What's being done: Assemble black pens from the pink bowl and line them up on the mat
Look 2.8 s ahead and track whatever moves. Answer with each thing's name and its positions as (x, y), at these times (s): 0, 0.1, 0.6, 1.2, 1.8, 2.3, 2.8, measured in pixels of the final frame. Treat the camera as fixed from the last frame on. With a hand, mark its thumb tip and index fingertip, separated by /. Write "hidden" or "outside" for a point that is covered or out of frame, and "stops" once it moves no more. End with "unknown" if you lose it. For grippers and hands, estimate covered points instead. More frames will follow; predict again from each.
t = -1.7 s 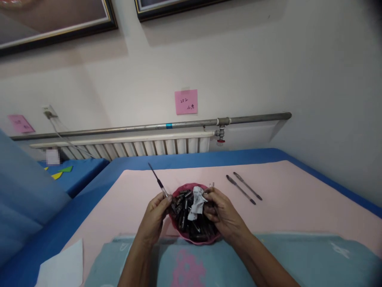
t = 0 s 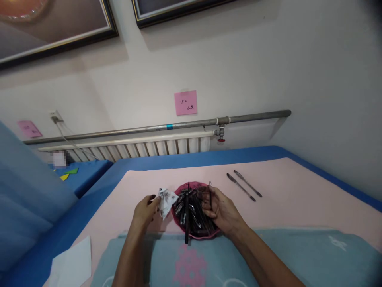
crumpled ink-stained tissue: (167, 202) (160, 197) (150, 201) stops
flat white tissue sheet: (72, 264) (72, 264) (72, 264) (72, 264) (72, 264) (72, 264) (109, 253)
left hand: (160, 195)/(159, 198) (156, 194)/(155, 194) (196, 205)/(197, 209) (197, 210)/(194, 212) (170, 198)/(170, 205) (105, 227)/(107, 220) (88, 258)/(89, 257)
right hand: (205, 185)/(204, 190) (206, 185)/(204, 189) (204, 184)/(195, 186) (206, 183)/(197, 184) (226, 179)/(224, 181) (225, 182)/(223, 181) (233, 209)/(228, 214)

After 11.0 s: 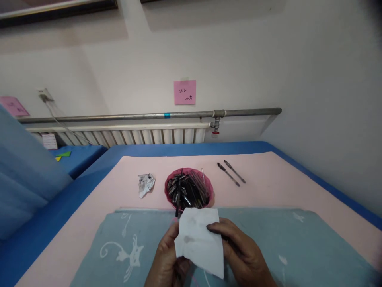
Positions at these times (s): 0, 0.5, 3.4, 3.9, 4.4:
flat white tissue sheet: (200, 238) (198, 233) (90, 206) (89, 212) (88, 219)
left hand: (195, 236)/(189, 217) (190, 240)/(183, 213) (85, 211)/(83, 210) (108, 195)/(106, 189) unknown
right hand: (218, 237)/(209, 229) (216, 242)/(208, 244) unknown

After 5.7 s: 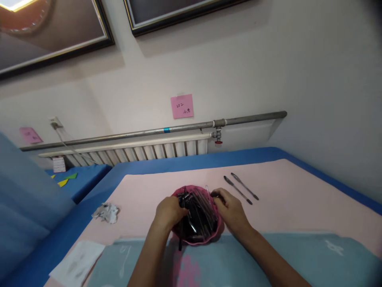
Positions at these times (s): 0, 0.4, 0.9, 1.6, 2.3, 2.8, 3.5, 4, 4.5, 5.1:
black pen with protruding refill: (181, 223) (189, 210) (198, 221) (197, 219) (198, 219) (196, 219) (175, 196) (172, 194) (174, 194) (178, 195)
translucent empty pen barrel: hidden hidden hidden hidden hidden hidden hidden hidden (197, 198) (200, 191)
left hand: (184, 209)/(182, 211) (192, 200)/(191, 206) unknown
right hand: (214, 195)/(210, 195) (214, 191)/(210, 190) (204, 194)/(205, 196) (208, 191)/(211, 194) (204, 193)/(206, 198) (201, 196)/(202, 198) (211, 197)/(206, 197) (205, 207)/(202, 203) (208, 200)/(205, 200) (213, 193)/(211, 191)

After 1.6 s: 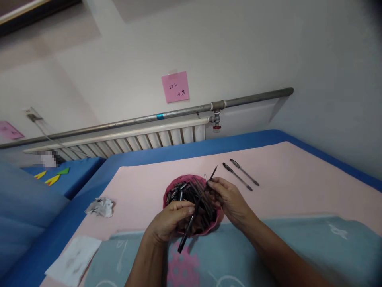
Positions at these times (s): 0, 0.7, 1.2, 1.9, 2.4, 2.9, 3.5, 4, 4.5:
black pen with protruding refill: (196, 212) (196, 212) (194, 212) (172, 189) (168, 186) (170, 187) (174, 188) (168, 189) (168, 189)
translucent empty pen barrel: hidden hidden hidden hidden hidden (195, 190) (198, 182) (200, 189) hidden
left hand: (194, 208)/(198, 212) (198, 211)/(198, 210) (196, 206)/(195, 205) (173, 188)/(169, 180) (171, 188)/(167, 183) (174, 189)/(170, 185) (177, 189)/(175, 184) (168, 187)/(166, 183) (169, 187)/(166, 185)
right hand: (207, 182)/(210, 185) (202, 185)/(205, 190) (199, 188)/(201, 190) (210, 188)/(204, 188) (204, 199)/(201, 195) (207, 191)/(203, 191) (213, 184)/(210, 182) (216, 186)/(210, 181) (206, 204)/(199, 201)

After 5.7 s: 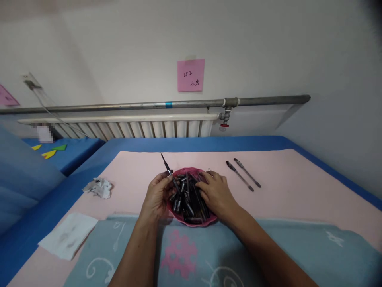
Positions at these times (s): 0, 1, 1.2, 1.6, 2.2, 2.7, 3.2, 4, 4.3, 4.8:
black pen with protruding refill: (173, 179) (176, 178) (177, 178) (175, 175) (175, 175) (179, 178) (182, 179) (183, 180) (184, 179) (184, 176)
left hand: (174, 176)/(172, 173) (179, 177)/(176, 174) (180, 177)/(177, 174) (178, 175)/(173, 172) (179, 175)/(173, 176) (183, 176)/(177, 178) (186, 178)/(181, 179) (186, 178)/(180, 179) (186, 178)/(181, 179) (164, 171)/(159, 164)
right hand: (202, 189)/(196, 187) (207, 174)/(206, 177) (204, 175)/(205, 178) (196, 188)/(195, 183) (198, 185)/(198, 183) (201, 186)/(199, 184) (201, 188)/(201, 185) (203, 191)/(200, 191) (204, 192)/(199, 191) (206, 189)/(201, 189)

